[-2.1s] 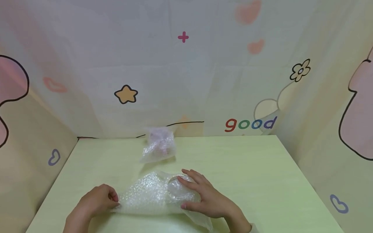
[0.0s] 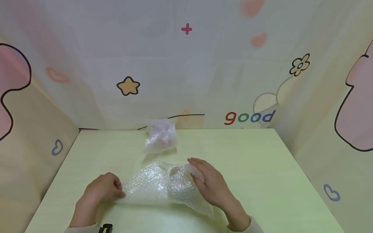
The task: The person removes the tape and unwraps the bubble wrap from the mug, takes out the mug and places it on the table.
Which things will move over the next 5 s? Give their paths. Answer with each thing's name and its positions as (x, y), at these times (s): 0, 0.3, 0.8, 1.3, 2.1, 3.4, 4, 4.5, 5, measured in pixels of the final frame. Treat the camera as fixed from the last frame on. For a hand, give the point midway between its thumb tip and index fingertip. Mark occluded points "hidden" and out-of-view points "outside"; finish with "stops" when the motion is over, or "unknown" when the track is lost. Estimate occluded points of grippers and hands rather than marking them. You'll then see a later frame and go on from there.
clear bubble wrap sheet: (169, 186) (169, 186) (171, 187) (174, 188) (178, 188) (180, 190) stops
right hand: (191, 164) (196, 161) (206, 157) (216, 157) (228, 161) (237, 169) (238, 172) (239, 174) (240, 177)

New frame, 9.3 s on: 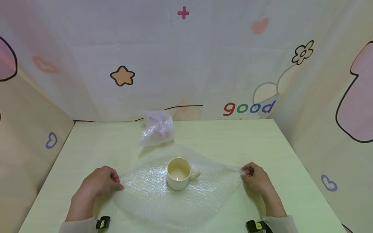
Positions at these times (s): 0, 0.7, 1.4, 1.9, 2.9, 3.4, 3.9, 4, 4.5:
left hand: (126, 182) (127, 182) (140, 180) (161, 197) (171, 207) (174, 207) stops
right hand: (241, 169) (241, 168) (237, 170) (205, 191) (193, 207) (193, 208) (192, 208) (192, 208) (189, 207)

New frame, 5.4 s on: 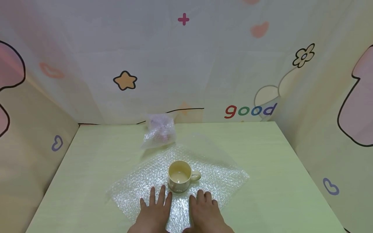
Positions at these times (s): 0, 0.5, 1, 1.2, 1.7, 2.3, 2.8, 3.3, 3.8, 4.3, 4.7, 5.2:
left hand: (175, 208) (175, 208) (173, 209) (173, 208) (173, 209) (173, 209) (173, 209) (174, 208) (163, 199) (156, 204) (154, 208) (152, 206)
right hand: (190, 212) (190, 212) (194, 206) (195, 205) (195, 205) (193, 205) (194, 205) (190, 209) (200, 191) (209, 163) (201, 152) (195, 148)

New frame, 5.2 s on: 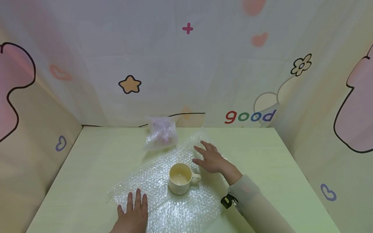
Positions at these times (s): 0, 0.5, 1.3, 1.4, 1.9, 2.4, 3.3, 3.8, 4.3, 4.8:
left hand: (152, 208) (153, 208) (153, 208) (153, 208) (151, 206) (149, 198) (153, 185) (153, 182) stops
right hand: (196, 151) (194, 151) (188, 151) (188, 151) (191, 151) (197, 154) (202, 157) (204, 157) (205, 157) (208, 157)

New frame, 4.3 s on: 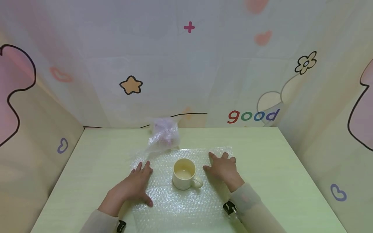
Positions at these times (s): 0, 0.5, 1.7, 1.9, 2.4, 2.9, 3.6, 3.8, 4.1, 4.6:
cream ceramic mug: (184, 174) (184, 174) (184, 174) (184, 174) (186, 176) (186, 176) (186, 176) (186, 175) (183, 175) (171, 172)
left hand: (157, 182) (157, 181) (169, 172) (174, 171) (184, 169) (188, 168) (188, 168) (187, 168) (185, 168) (173, 165)
right hand: (208, 158) (211, 158) (211, 163) (207, 166) (199, 174) (197, 179) (197, 178) (197, 178) (195, 177) (184, 174)

